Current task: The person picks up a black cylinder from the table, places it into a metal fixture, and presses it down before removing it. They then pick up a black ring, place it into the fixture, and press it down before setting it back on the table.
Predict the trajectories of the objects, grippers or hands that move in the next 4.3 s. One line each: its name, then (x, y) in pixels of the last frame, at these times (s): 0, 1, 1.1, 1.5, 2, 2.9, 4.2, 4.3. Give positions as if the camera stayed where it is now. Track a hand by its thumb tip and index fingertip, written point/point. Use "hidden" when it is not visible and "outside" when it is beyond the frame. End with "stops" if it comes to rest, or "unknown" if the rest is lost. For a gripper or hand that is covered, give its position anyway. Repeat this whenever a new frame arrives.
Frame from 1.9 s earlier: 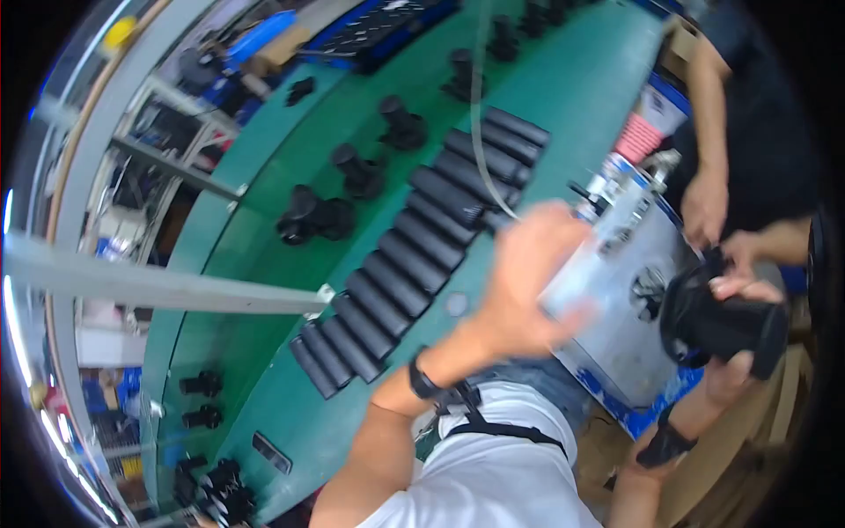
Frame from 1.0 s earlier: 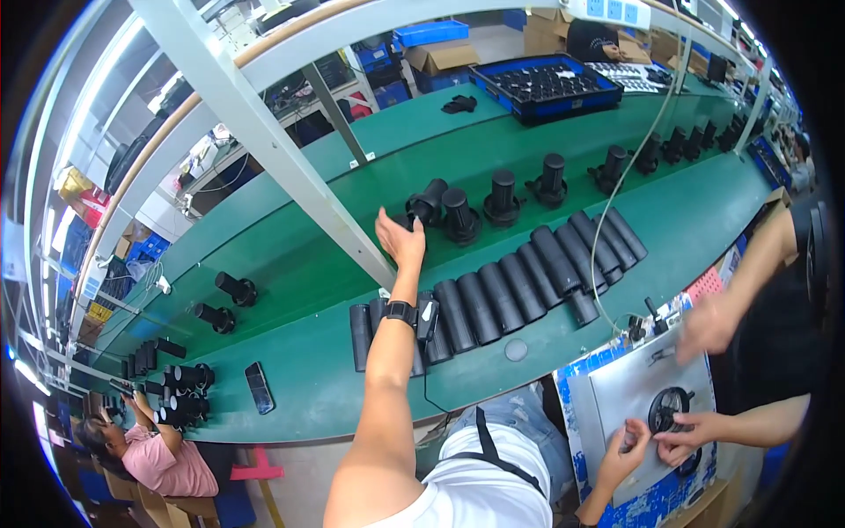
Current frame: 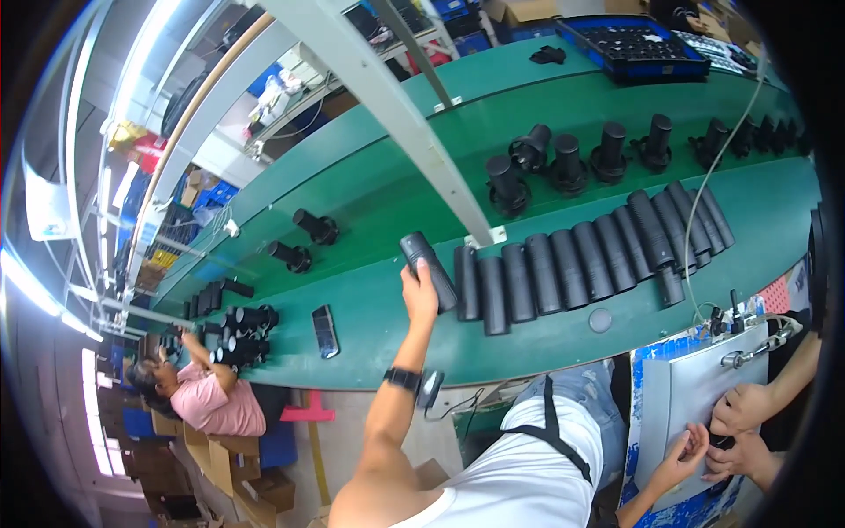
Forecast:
black perforated cylinder: (429, 272) (702, 468) (732, 463) (746, 430) (751, 427) (751, 425) (721, 418) (711, 413)
left hand: (418, 260)/(413, 264) (697, 453)/(743, 407) (705, 404)/(728, 373) (693, 394)/(701, 387) (690, 401)/(699, 392) (743, 317)/(751, 301) (708, 404)/(744, 372) (694, 416)/(731, 381)
right hand: (690, 436)/(701, 426) (659, 500)/(700, 498) (700, 489)/(729, 490) (738, 447)/(758, 428) (742, 421)/(757, 410) (735, 418)/(753, 411) (718, 434)/(756, 407) (703, 431)/(742, 397)

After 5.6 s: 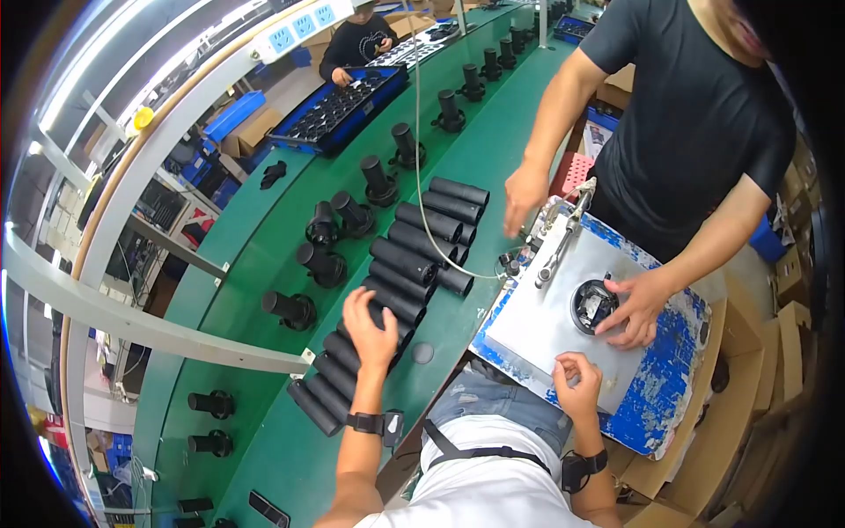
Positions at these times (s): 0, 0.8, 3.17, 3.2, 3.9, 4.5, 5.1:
black perforated cylinder: (313, 408) (296, 414) (604, 291) (603, 292) (608, 293) (724, 275) (237, 331)
left hand: (381, 313)/(366, 295) (300, 405)/(296, 415) (536, 344)/(537, 339) (536, 345)/(537, 339) (517, 236)/(513, 227) (502, 272)/(497, 245) (296, 298)/(268, 298)
right hand: (559, 366)/(561, 360) (569, 354)/(570, 349) (590, 280)/(609, 271) (582, 287)/(603, 277) (598, 285)/(604, 278) (701, 308)/(694, 244) (580, 355)/(581, 340)

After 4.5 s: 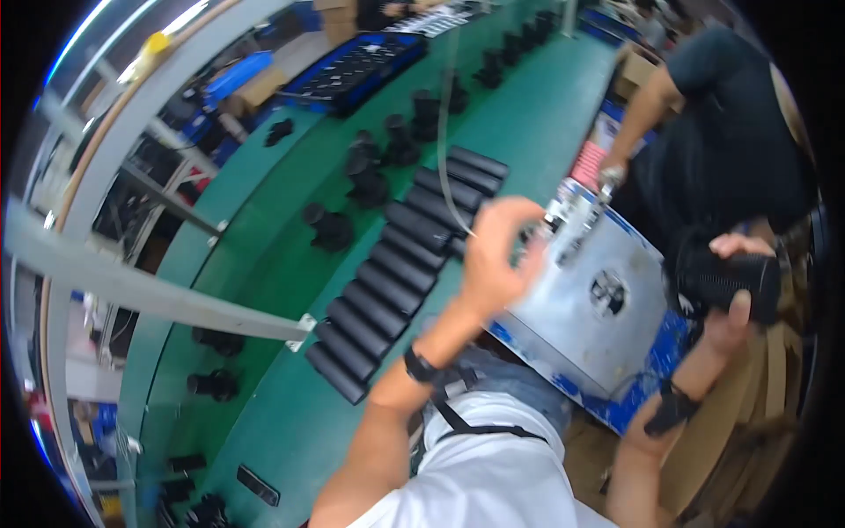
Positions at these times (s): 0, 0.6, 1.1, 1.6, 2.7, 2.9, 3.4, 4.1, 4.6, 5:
black perforated cylinder: (729, 280) (239, 291) (371, 230) stops
black perforated cylinder: (337, 372) (337, 372) (337, 372) (337, 372) (331, 377) (328, 377) (446, 361) (588, 351) (600, 359) (623, 372)
left hand: (533, 246)/(533, 218) (294, 258)/(263, 257) (296, 297)/(279, 285) (298, 330)/(285, 316) (316, 358)/(291, 345) (314, 360)/(290, 347) (419, 336)/(413, 310) (549, 360)/(548, 327) (559, 357)/(564, 321) (573, 386)/(599, 342)
right hand: (724, 301)/(717, 244) (587, 339)/(588, 325) (578, 342)/(581, 337) (577, 342)/(580, 337) (593, 343)/(584, 348) (590, 344)/(586, 340) (559, 369)/(564, 347) (622, 363)/(620, 341) (611, 406)/(638, 371) (650, 408)/(667, 354)

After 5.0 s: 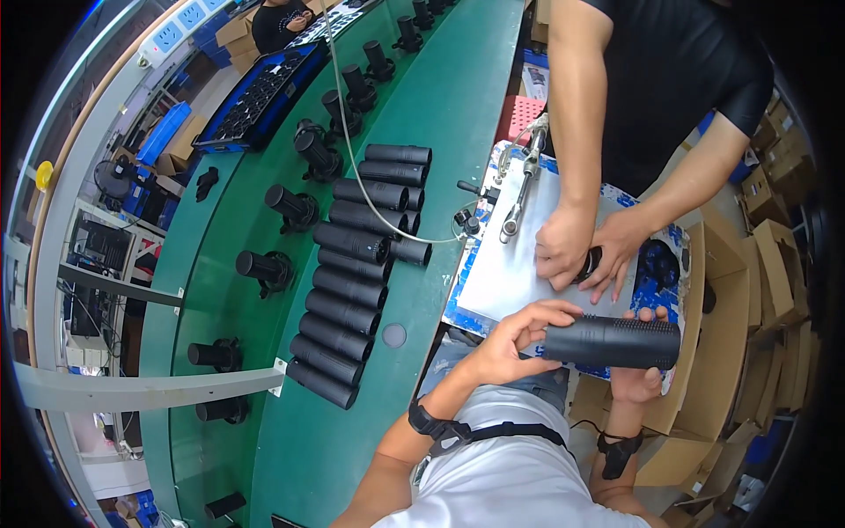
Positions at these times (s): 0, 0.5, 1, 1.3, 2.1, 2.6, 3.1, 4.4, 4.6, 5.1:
black perforated cylinder: (611, 342) (627, 346) (602, 239) (595, 246) (597, 242) (595, 238) (597, 241) (259, 256) (256, 278) (279, 257)
left hand: (555, 371)/(571, 321) (568, 366)/(582, 310) (538, 294)/(539, 285) (541, 296)/(543, 286) (529, 259)/(531, 248) (491, 177)/(490, 164) (482, 170)/(479, 159) (275, 256)/(243, 259) (264, 268)/(244, 281) (297, 343)/(274, 344)
right hand: (648, 379)/(659, 309) (664, 386)/(677, 323) (602, 232)/(617, 210) (581, 234)/(606, 219) (586, 236)/(588, 219) (586, 233)/(590, 221) (583, 238)/(584, 221) (559, 321)/(558, 288) (574, 319)/(574, 299) (567, 318)/(567, 308)

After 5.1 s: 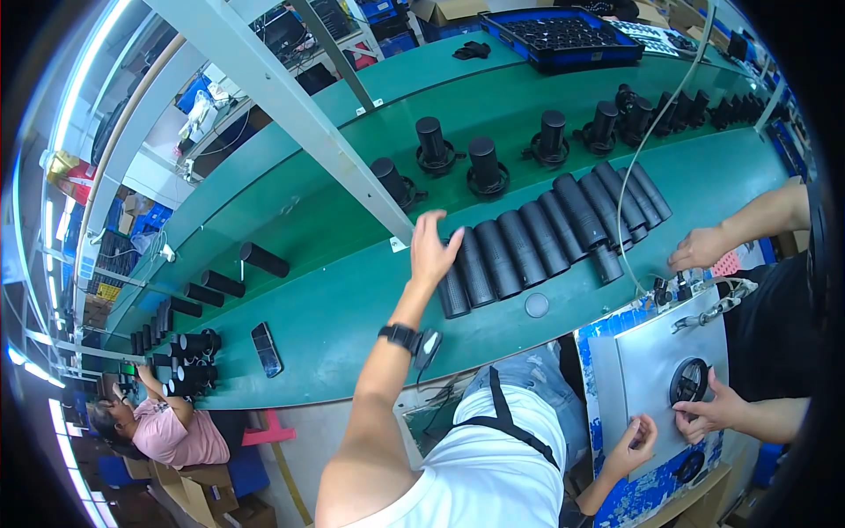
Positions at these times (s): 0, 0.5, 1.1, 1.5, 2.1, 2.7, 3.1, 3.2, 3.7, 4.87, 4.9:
black perforated cylinder: (452, 284) (463, 279) (663, 510) (629, 434) (683, 441) (718, 398) (705, 396) (703, 386) (708, 392) (656, 368) (623, 335)
left hand: (463, 232)/(444, 213) (469, 272)/(441, 244) (605, 378)/(623, 331) (638, 395)/(653, 381) (650, 431)/(682, 398) (647, 417)/(654, 412) (651, 397)/(665, 385) (631, 319)/(642, 305) (606, 303)/(613, 297) (624, 376)/(648, 324) (608, 356)/(622, 303)
right hand: (638, 423)/(644, 416) (637, 419)/(644, 412) (635, 524)/(657, 480) (604, 463)/(629, 445) (675, 476)/(708, 453) (720, 392)/(738, 390) (699, 381)/(714, 386) (697, 383)/(720, 377) (706, 379)/(722, 379) (631, 385)/(671, 345) (616, 381)/(655, 343)

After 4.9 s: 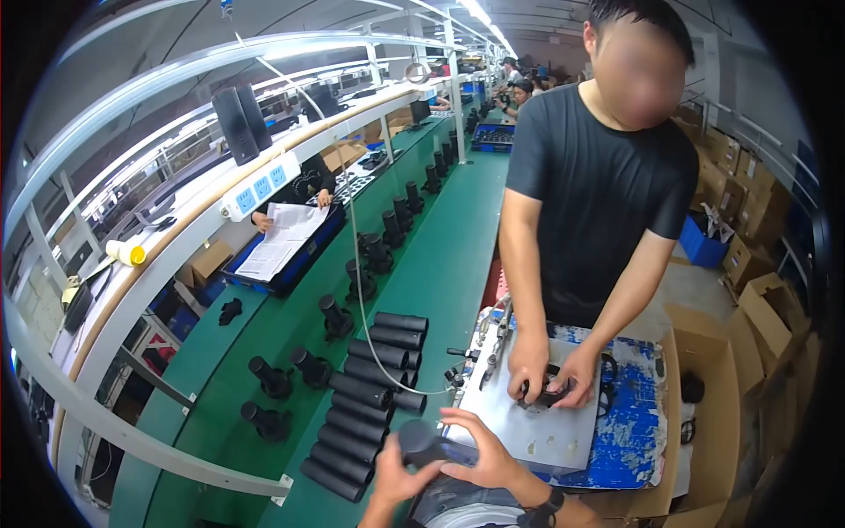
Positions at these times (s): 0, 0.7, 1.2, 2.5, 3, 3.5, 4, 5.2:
black perforated cylinder: (422, 445) (250, 440) (248, 438) (259, 427) stops
black perforated cylinder: (333, 479) (333, 479) (333, 479) (477, 444) (543, 450) (571, 441) (584, 444) (554, 377)
left hand: (439, 458)/(413, 425) (254, 429)/(229, 433) (253, 430)/(221, 428) (459, 454)/(440, 420) (501, 467)/(500, 430) (534, 469)/(531, 426) (543, 469)/(547, 433) (528, 441)/(530, 428)
right hand: (450, 468)/(451, 425) (514, 442)/(513, 440) (514, 443)/(513, 440) (501, 473)/(506, 435) (559, 472)/(591, 419) (608, 456)/(618, 399) (611, 462)/(621, 409) (560, 384)/(567, 355)

